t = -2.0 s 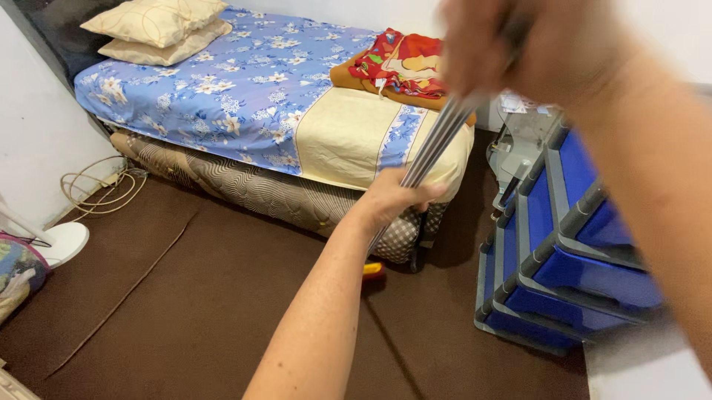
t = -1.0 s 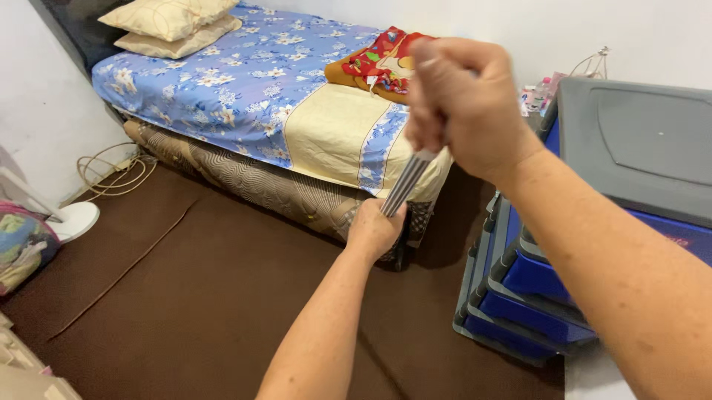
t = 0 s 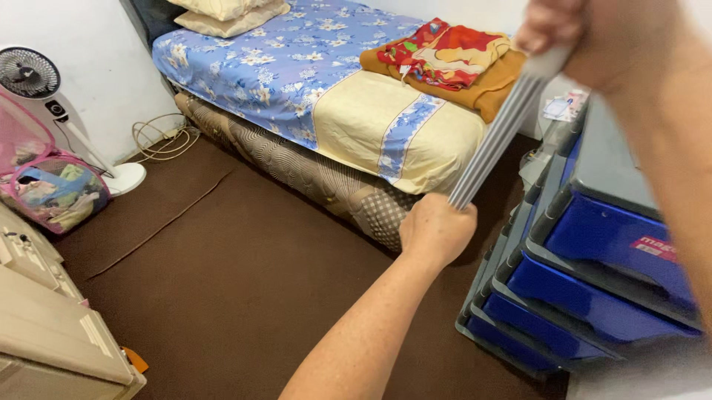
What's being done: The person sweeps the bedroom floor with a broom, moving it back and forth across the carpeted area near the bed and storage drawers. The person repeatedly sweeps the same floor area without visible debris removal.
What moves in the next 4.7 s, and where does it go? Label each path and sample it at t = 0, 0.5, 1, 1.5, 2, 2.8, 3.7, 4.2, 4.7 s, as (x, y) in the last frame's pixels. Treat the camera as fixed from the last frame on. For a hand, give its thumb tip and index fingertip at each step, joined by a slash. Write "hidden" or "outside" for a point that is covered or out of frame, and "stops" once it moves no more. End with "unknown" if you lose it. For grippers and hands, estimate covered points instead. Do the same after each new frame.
broom with striped grey handle: (467, 189) (465, 204) (490, 219) (305, 332) (153, 365) outside outside outside outside
left hand: (470, 205)/(457, 219) (483, 200)/(471, 217) (486, 234)/(468, 241) (351, 319)/(344, 315) (219, 353)/(226, 339) (112, 343)/(103, 350) outside outside outside
right hand: outside/(576, 11) (485, 31)/(518, 82) outside/(660, 54) (186, 151)/(266, 242) unknown

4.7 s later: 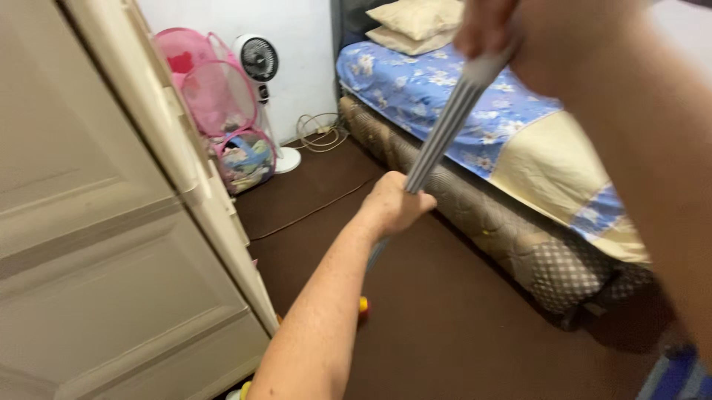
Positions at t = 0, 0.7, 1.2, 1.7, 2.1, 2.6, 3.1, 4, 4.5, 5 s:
broom with striped grey handle: (418, 178) (660, 201) outside outside outside outside outside outside outside outside
left hand: (430, 201)/(416, 210) (641, 226)/(620, 235) (700, 242)/(680, 241) outside outside outside/(711, 250) outside outside outside outside
right hand: outside/(494, 19) outside outside unknown

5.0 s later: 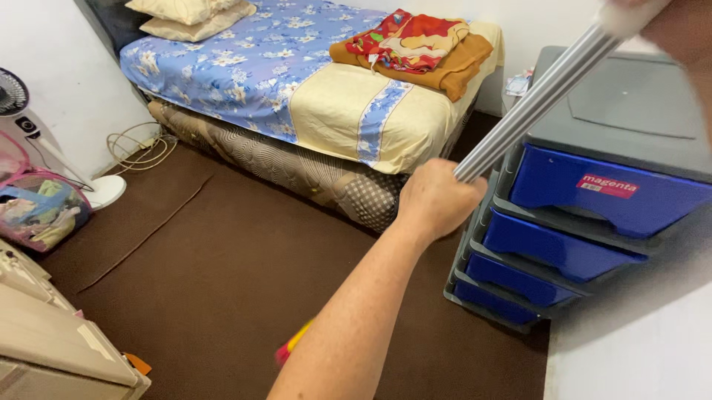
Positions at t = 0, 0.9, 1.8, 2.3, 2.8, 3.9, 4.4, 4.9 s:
broom with striped grey handle: (476, 162) (392, 267) (237, 307) (134, 298) outside outside outside (5, 52)
left hand: (476, 184)/(464, 197) (406, 286)/(395, 291) (290, 326)/(278, 330) (222, 282)/(212, 298) (92, 215)/(96, 235) outside (38, 148)/(28, 158) (75, 81)/(77, 100)
right hand: outside/(596, 37) (527, 5)/(509, 93) outside/(273, 75) outside outside outside outside outside

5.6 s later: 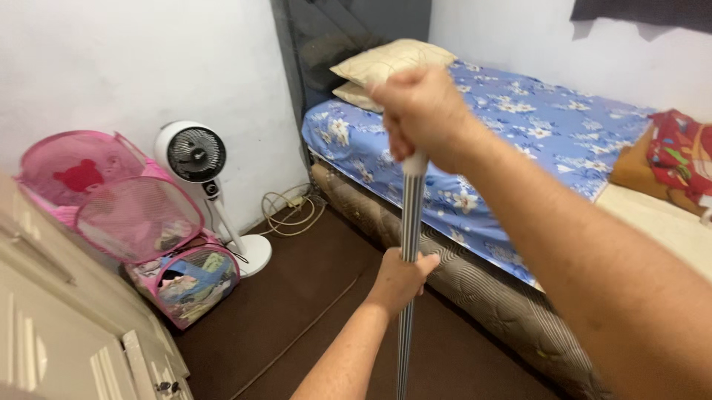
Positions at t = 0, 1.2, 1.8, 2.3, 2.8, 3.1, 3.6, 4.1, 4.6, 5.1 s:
broom with striped grey handle: (409, 244) (460, 223) (441, 242) (659, 346) outside outside outside outside hidden hidden
left hand: (433, 258)/(419, 274) (492, 262)/(485, 265) (462, 251)/(458, 256) (661, 365)/(636, 370) outside outside outside outside unknown
right hand: (370, 89)/(391, 119) (434, 75)/(448, 97) (439, 161)/(449, 188) (707, 227)/outside outside unknown

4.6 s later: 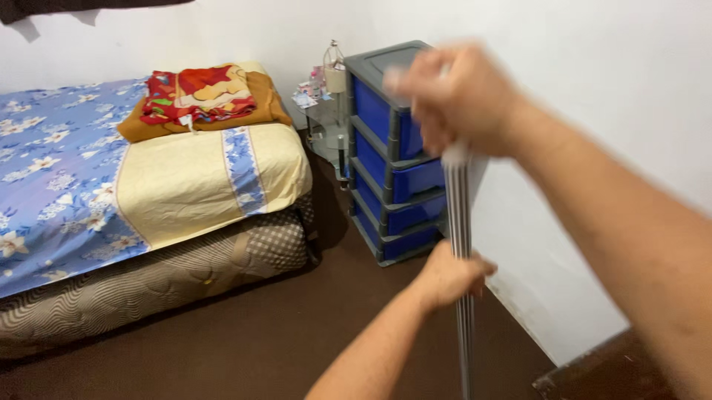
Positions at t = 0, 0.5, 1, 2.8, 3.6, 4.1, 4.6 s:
broom with striped grey handle: (461, 242) (456, 237) (582, 169) outside (658, 139) (492, 184) (506, 131)
left hand: (493, 267)/(483, 278) (460, 247)/(449, 252) (566, 198)/(554, 214) outside (626, 173)/(612, 180) (480, 205)/(473, 210) (505, 143)/(484, 165)
right hand: (393, 84)/(424, 118) (467, 131)/(494, 176) outside outside outside (518, 49)/(524, 79) outside/(565, 8)

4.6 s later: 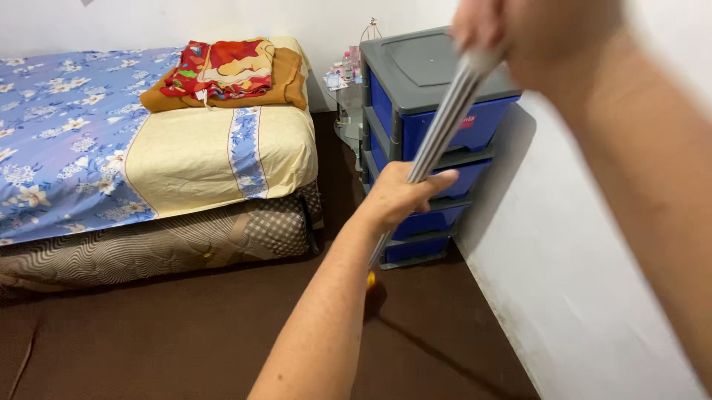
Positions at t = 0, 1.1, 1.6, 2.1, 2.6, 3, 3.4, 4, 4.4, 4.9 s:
broom with striped grey handle: (421, 170) (444, 200) (474, 168) (495, 193) (447, 212) (473, 225) (352, 243) outside outside outside
left hand: (451, 177)/(425, 198) (442, 207)/(436, 216) (459, 176)/(452, 191) (475, 206)/(470, 225) (432, 212)/(428, 223) (460, 239)/(458, 260) (353, 241)/(339, 251) (331, 369)/(329, 399) outside outside
right hand: outside/(460, 23) (503, 17)/(509, 79) outside/(565, 47) outside/(612, 32) (499, 119)/(493, 148) outside/(525, 52) (405, 55)/(404, 114) (40, 226)/(187, 282) unknown

